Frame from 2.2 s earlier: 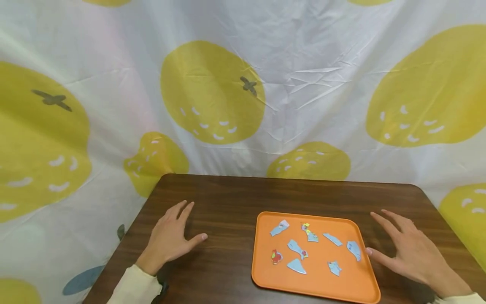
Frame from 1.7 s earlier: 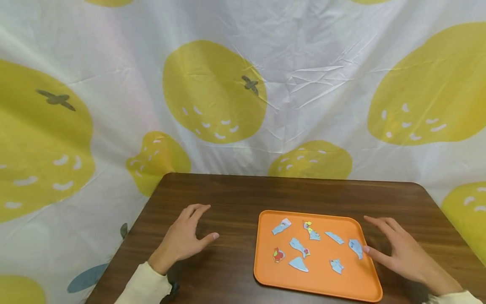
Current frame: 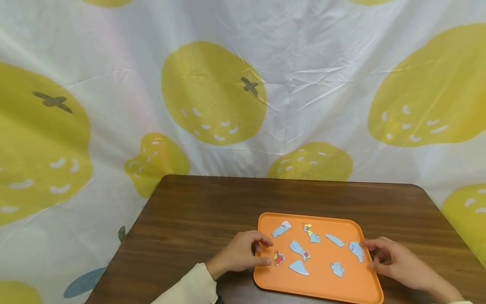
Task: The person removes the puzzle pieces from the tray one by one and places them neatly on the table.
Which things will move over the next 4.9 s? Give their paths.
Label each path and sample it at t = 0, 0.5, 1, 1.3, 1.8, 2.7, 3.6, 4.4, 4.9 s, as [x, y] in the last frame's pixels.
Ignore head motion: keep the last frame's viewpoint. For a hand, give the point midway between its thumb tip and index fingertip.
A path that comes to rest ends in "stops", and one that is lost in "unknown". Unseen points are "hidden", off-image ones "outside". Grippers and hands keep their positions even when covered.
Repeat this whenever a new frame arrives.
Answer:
red and yellow puzzle piece: [278, 258] [279, 258] [278, 257] [276, 255] [272, 253] [247, 232] stops
left hand: [273, 248] [281, 251] [283, 251] [282, 255] [276, 249] [252, 228] [248, 226] [248, 222] [255, 218]

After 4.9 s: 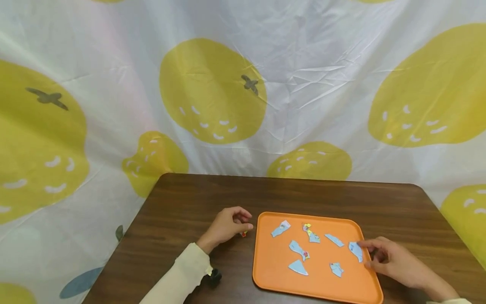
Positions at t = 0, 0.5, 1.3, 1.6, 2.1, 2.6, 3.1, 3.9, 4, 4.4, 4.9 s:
long blue puzzle piece with white end: [280, 228] [280, 228] [283, 230] [283, 230] [278, 225] [269, 221] [251, 215] [229, 221] [229, 222] [231, 226] [231, 227]
left hand: [254, 218] [272, 219] [281, 226] [281, 226] [279, 220] [269, 213] [253, 209] [233, 214] [233, 215] [235, 219] [235, 220]

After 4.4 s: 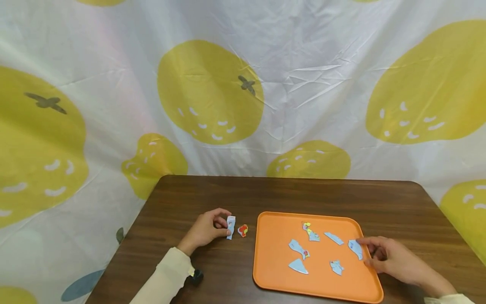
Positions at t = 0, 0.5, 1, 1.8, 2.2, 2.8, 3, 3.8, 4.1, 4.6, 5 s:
triangular blue puzzle piece: [298, 266] [298, 266] [298, 266] [298, 266] [298, 266] [298, 266] [299, 266] [297, 262] [294, 254] [286, 249] [273, 243]
left hand: [235, 219] [235, 220] [235, 217] [268, 231] [286, 240] [299, 256] [301, 258] [302, 256] [297, 249] [288, 240] [277, 233]

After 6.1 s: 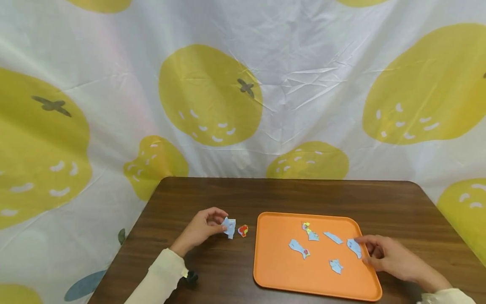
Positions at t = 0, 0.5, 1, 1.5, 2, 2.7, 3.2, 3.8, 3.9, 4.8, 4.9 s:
triangular blue puzzle piece: [226, 225] [219, 228] stops
left hand: [231, 218] [224, 220] [224, 221] [224, 222] [225, 216] [235, 209] [255, 212] [289, 229] [292, 231] [296, 243] [296, 243]

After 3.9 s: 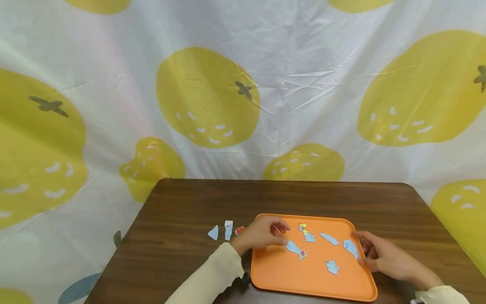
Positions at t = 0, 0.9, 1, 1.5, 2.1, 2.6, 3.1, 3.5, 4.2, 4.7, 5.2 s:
blue puzzle piece with red spot: [295, 249] [294, 252] [294, 251] [288, 249] [276, 240] [257, 229] [238, 223] [224, 222] [202, 227] stops
left hand: [289, 232] [293, 244] [293, 244] [291, 243] [280, 233] [261, 224] [242, 216] [229, 216] [210, 220] stops

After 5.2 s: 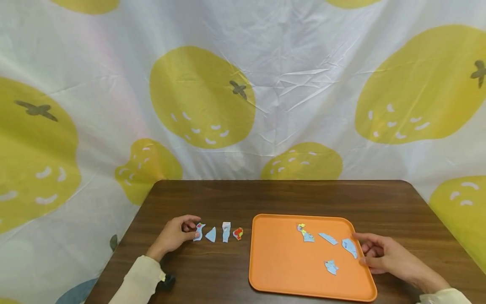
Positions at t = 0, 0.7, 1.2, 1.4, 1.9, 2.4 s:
left hand: [206, 223] [207, 223] [220, 221] [229, 218] [258, 214] [278, 213]

